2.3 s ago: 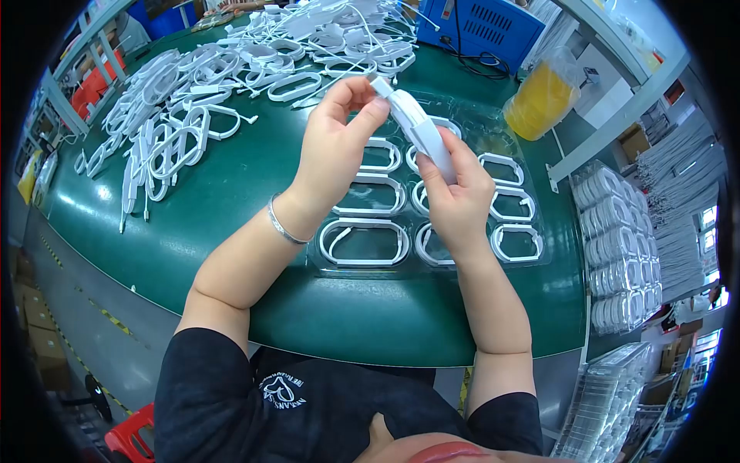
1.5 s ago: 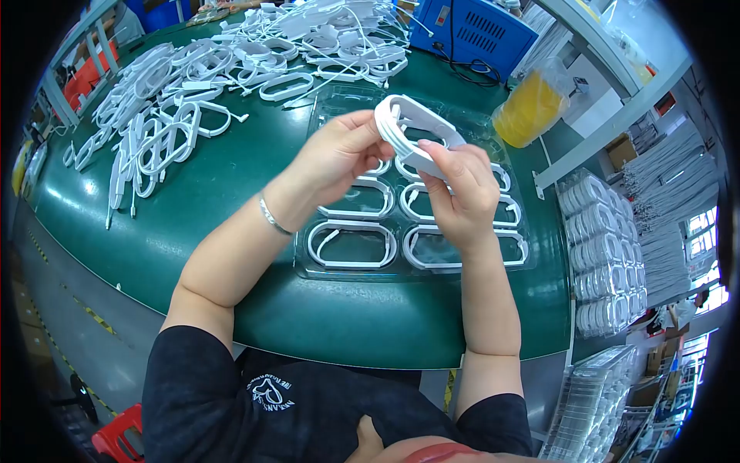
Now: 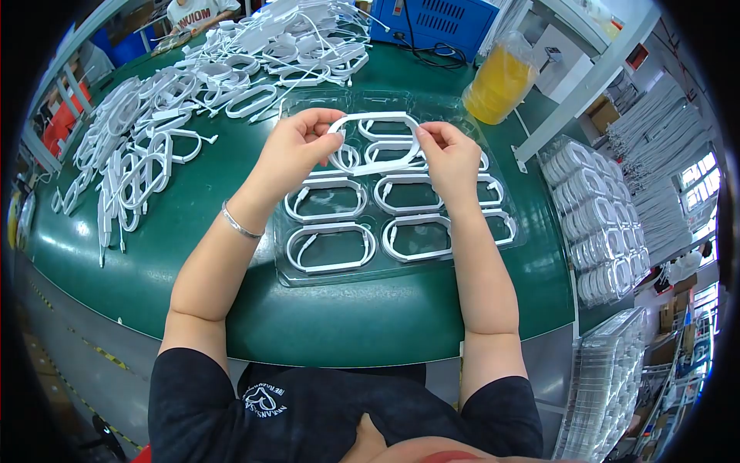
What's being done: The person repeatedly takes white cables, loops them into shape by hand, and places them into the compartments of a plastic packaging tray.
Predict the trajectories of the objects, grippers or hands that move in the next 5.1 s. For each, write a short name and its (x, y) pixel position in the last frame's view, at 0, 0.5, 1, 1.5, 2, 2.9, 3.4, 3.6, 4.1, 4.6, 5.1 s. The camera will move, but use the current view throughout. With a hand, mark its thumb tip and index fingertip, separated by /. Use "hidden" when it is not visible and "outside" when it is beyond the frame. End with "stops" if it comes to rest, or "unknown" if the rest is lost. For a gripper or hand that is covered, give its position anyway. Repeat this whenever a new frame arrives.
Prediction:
coiled white cable: (375, 144) (379, 166) (384, 147) (284, 125) (281, 147) (289, 147) (329, 136) (334, 139) (330, 132) (329, 142) (335, 138)
left hand: (341, 138)/(345, 122) (357, 153)/(378, 130) (362, 151)/(366, 119) (225, 72)/(240, 63) (238, 68)/(254, 68) (242, 69)/(255, 70) (291, 89)/(294, 76) (293, 92)/(296, 83) (277, 82)/(289, 83) (276, 82)/(293, 83) (275, 86)/(286, 85)
right hand: (421, 131)/(422, 128) (395, 146)/(392, 145) (388, 145)/(383, 138) (345, 178)/(347, 132) (334, 194)/(336, 177) (355, 176)/(354, 200) (367, 163)/(392, 140) (378, 159)/(391, 142) (384, 152)/(389, 121) (383, 170)/(379, 133) (393, 146)/(399, 123)

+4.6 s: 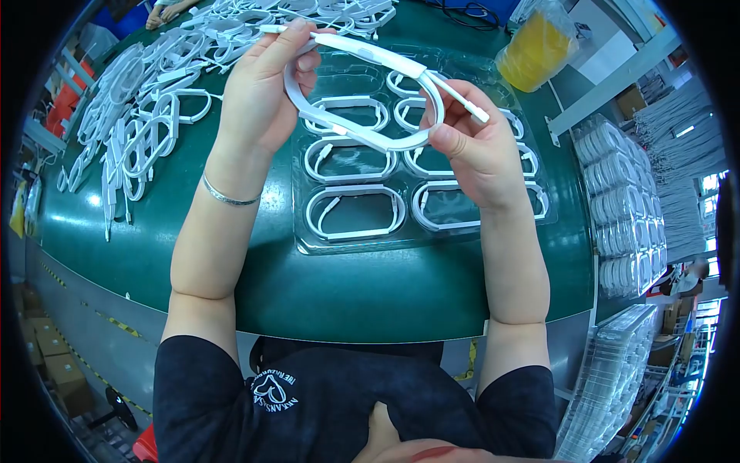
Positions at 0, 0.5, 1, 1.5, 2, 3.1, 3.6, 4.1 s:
coiled white cable: (364, 93) (371, 87) (379, 90) (356, 81) (350, 96) (343, 107) (355, 104) (414, 87)
left hand: (298, 22)/(320, 25) (298, 24)/(312, 24) (307, 27)/(326, 29) (271, 18)/(289, 15) (294, 23)/(323, 28) (297, 28)/(319, 29) (315, 33)/(327, 34) (340, 60)/(348, 59)
right hand: (431, 129)/(424, 86) (441, 102)/(448, 77) (449, 97)/(452, 89) (465, 97)/(435, 71) (397, 140)/(385, 119) (370, 166)/(356, 134) (398, 162)/(424, 67) (414, 115)/(427, 94)

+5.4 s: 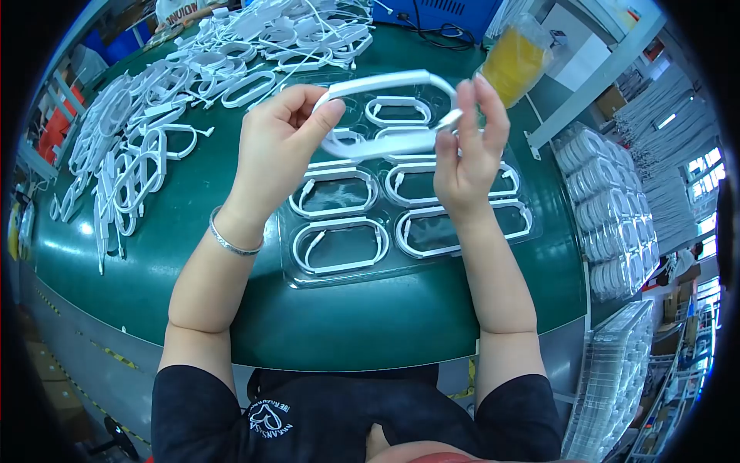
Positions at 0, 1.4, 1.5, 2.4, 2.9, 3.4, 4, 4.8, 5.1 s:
coiled white cable: (387, 113) (469, 102) (468, 109) (473, 145) stops
coiled white cable: (249, 89) (249, 89) (249, 89) (249, 89) (249, 89) (255, 70) (391, 115) (402, 172) (440, 144)
clear plastic packaging tray: (407, 171) (407, 171) (407, 171) (398, 181) (401, 196) stops
left hand: (338, 106)/(337, 104) (452, 97)/(461, 80) (452, 108)/(457, 94) (275, 181)/(271, 149) (223, 129)/(224, 112) (235, 56)/(245, 60) (336, 71)/(364, 79) (409, 123)/(389, 125) (379, 109)/(390, 110)
right hand: (437, 124)/(455, 85) (490, 101)/(491, 94) (487, 107)/(488, 99) (520, 206)/(520, 191) (539, 218)/(532, 215) (538, 199)/(535, 195) (440, 170)/(436, 153) (408, 207)/(432, 146) (441, 181)/(462, 156)

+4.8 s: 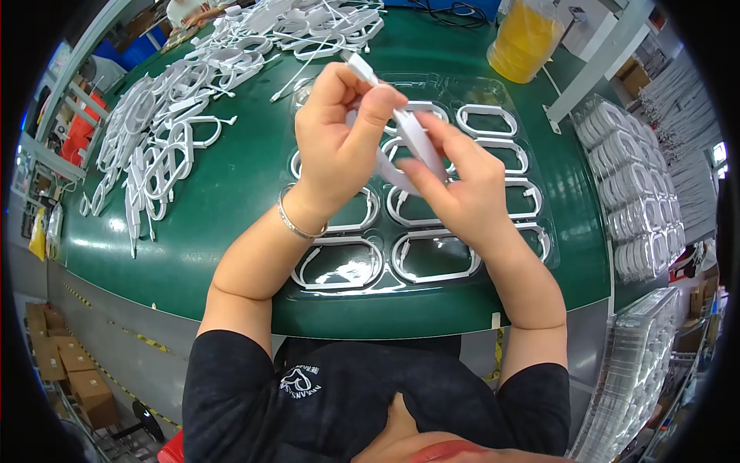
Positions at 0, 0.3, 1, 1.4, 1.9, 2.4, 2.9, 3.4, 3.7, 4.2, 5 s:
coiled white cable: (399, 139) (435, 111) (445, 97) (452, 102) (474, 75) (471, 91) stops
coiled white cable: (200, 131) (200, 131) (200, 131) (200, 131) (200, 131) (200, 131) (182, 120) (337, 83) (379, 63) (334, 94) (409, 121)
left hand: (391, 90)/(375, 95) (366, 82)/(379, 83) (398, 94)/(395, 82) (406, 99)/(403, 86) (457, 65)/(467, 48) (411, 82)/(413, 48) (184, 116)/(184, 119) (330, 157)/(337, 147) (366, 133)/(376, 88) (271, 47)/(290, 33) (352, 106)/(389, 112)
right hand: (405, 171)/(422, 112) (436, 145)/(451, 118) (469, 137)/(455, 124) (519, 97)/(528, 84) (497, 72)/(502, 62) (523, 91)/(524, 84) (525, 159)/(519, 151) (495, 110)/(423, 82) (465, 123)/(454, 80) (418, 142)/(403, 104) (414, 170)/(389, 135)

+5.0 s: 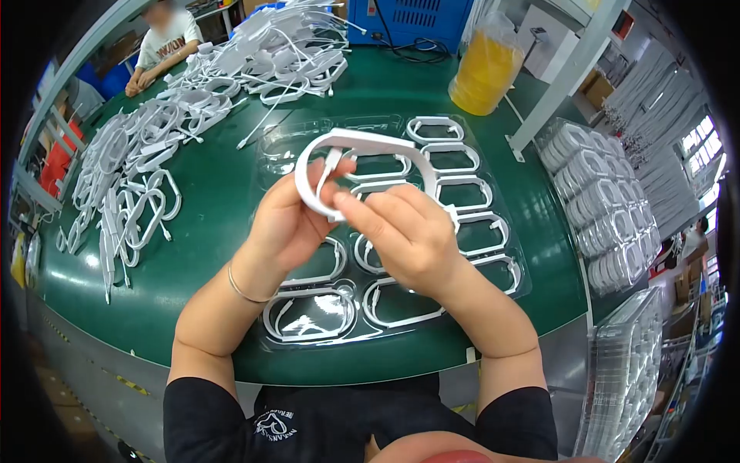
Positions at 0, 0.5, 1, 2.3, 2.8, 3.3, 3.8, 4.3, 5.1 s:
coiled white cable: (367, 176) (378, 164) (365, 155) (369, 129) stops
coiled white cable: (145, 218) (145, 218) (145, 218) (145, 218) (185, 148) (276, 131) (285, 194) (363, 170) (355, 185)
left hand: (310, 165)/(347, 168) (307, 145)/(333, 160) (321, 155)/(326, 155) (149, 260)/(153, 231) (144, 172)/(153, 135) (203, 115)/(224, 77) (237, 134)/(249, 123) (290, 159)/(301, 145) (311, 194)/(341, 196)
right hand: (373, 226)/(345, 197) (385, 209)/(358, 196) (418, 152)/(418, 134) (546, 220)/(549, 206) (413, 260)/(403, 221) (370, 212)/(367, 200) (331, 245)/(320, 218) (363, 211)/(362, 189) (369, 226)/(351, 213)

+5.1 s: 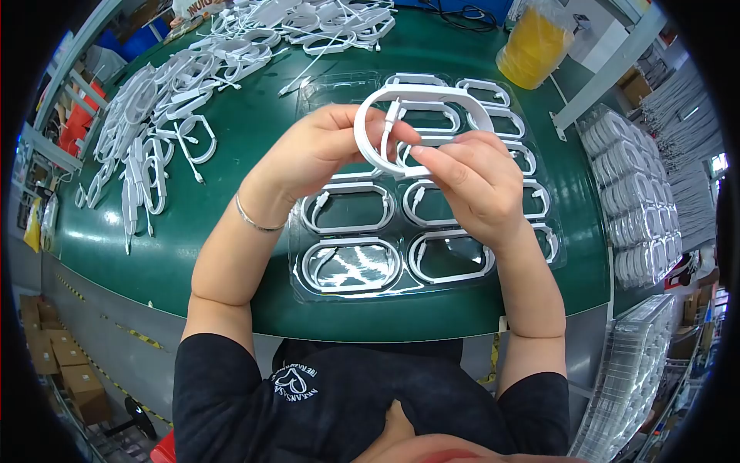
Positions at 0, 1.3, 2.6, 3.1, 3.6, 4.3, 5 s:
coiled white cable: (422, 130) (344, 120) hidden hidden hidden (316, 118) (316, 118)
coiled white cable: (197, 139) (197, 139) (197, 139) (197, 139) (197, 139) (197, 139) (219, 72)
left hand: (384, 129)/(412, 136) (315, 107)/(324, 96) unknown
right hand: (435, 172)/(424, 153) (372, 115)/(371, 96) unknown

